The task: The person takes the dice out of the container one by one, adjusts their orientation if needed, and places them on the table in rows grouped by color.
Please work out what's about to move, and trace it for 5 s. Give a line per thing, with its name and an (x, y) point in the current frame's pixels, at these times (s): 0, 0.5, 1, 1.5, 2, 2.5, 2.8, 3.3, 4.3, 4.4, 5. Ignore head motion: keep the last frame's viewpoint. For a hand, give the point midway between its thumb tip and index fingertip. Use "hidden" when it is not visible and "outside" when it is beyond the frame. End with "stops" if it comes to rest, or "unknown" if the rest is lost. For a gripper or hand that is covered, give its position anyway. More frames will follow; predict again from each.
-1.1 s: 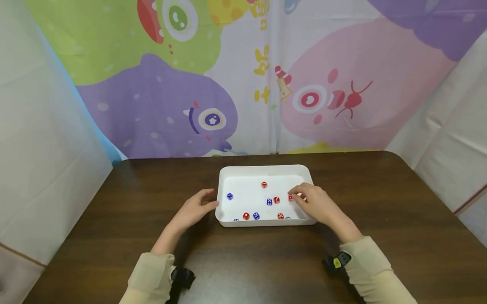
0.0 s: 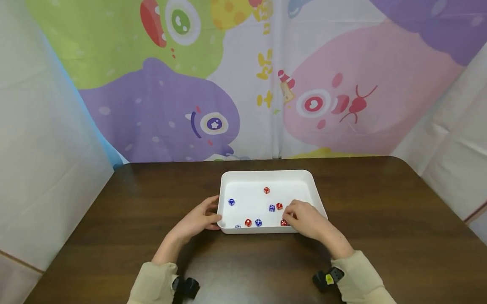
red die: (283, 223) (280, 224) (280, 223) (280, 223) (280, 222) (268, 223) (257, 228) (248, 240) (231, 267) stops
right hand: (280, 215) (275, 218) (275, 219) (274, 221) (273, 221) (261, 222) (248, 227) unknown

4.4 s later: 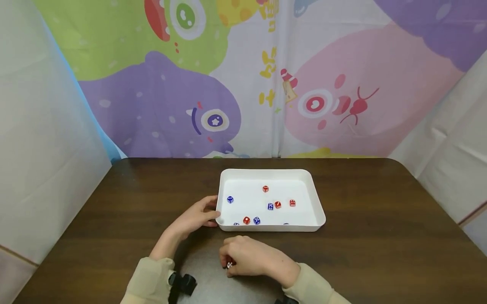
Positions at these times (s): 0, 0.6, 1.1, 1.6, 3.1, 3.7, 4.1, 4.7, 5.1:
blue die: (286, 224) (286, 224) (286, 224) hidden (277, 218) (253, 248) (236, 273) (226, 287) (226, 288)
right hand: (225, 265) (228, 258) (243, 232) (263, 218) (271, 216) (248, 245) (233, 268) (224, 283) (223, 285)

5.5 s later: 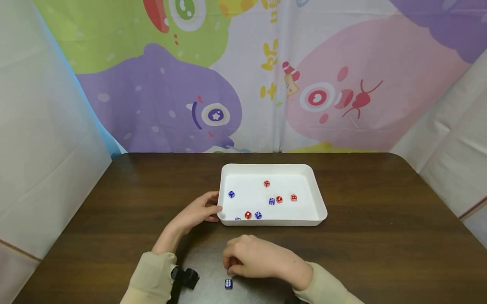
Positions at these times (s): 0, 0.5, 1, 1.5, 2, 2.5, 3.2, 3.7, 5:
blue die: (238, 219) (238, 219) (238, 219) (238, 219) (240, 218) (242, 218) (254, 216) (252, 226) (250, 271)
right hand: (227, 265) (239, 229) (243, 221) (240, 220) (233, 222) (234, 220) (248, 212) (247, 222) (246, 267)

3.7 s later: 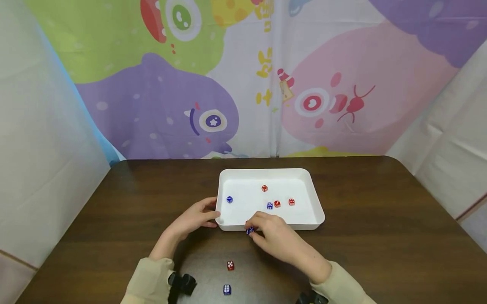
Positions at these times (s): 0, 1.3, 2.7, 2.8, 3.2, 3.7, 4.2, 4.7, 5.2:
blue die: (250, 231) (248, 275) (245, 287) stops
right hand: (245, 227) (245, 272) (240, 279) (240, 274) (242, 236) (244, 213) (240, 212) (236, 215) (238, 219)

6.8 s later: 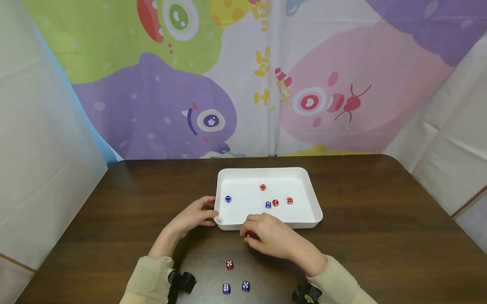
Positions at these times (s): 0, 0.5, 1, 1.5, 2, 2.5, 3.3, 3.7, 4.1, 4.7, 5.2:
red die: (248, 235) (248, 252) (248, 256) (247, 257) (245, 261) stops
blue die: (256, 220) (256, 220) (256, 220) (256, 220) (256, 220) hidden hidden hidden hidden (266, 218) (263, 226)
right hand: (241, 232) (241, 248) (241, 255) (239, 254) (241, 247) (250, 216) (250, 221) (252, 221) (254, 222) (257, 216) (258, 222)

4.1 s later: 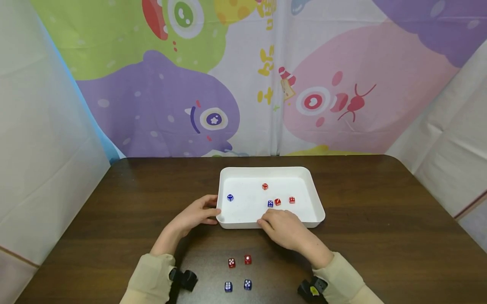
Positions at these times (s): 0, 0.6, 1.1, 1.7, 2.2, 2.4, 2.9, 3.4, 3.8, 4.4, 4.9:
blue die: hidden (269, 217) (265, 224) (266, 248) (267, 267) (266, 272) (266, 279) stops
right hand: (256, 220) (259, 215) (260, 221) (261, 243) (264, 262) (264, 267) (264, 274) (262, 274) (261, 262) (268, 222) (269, 202)

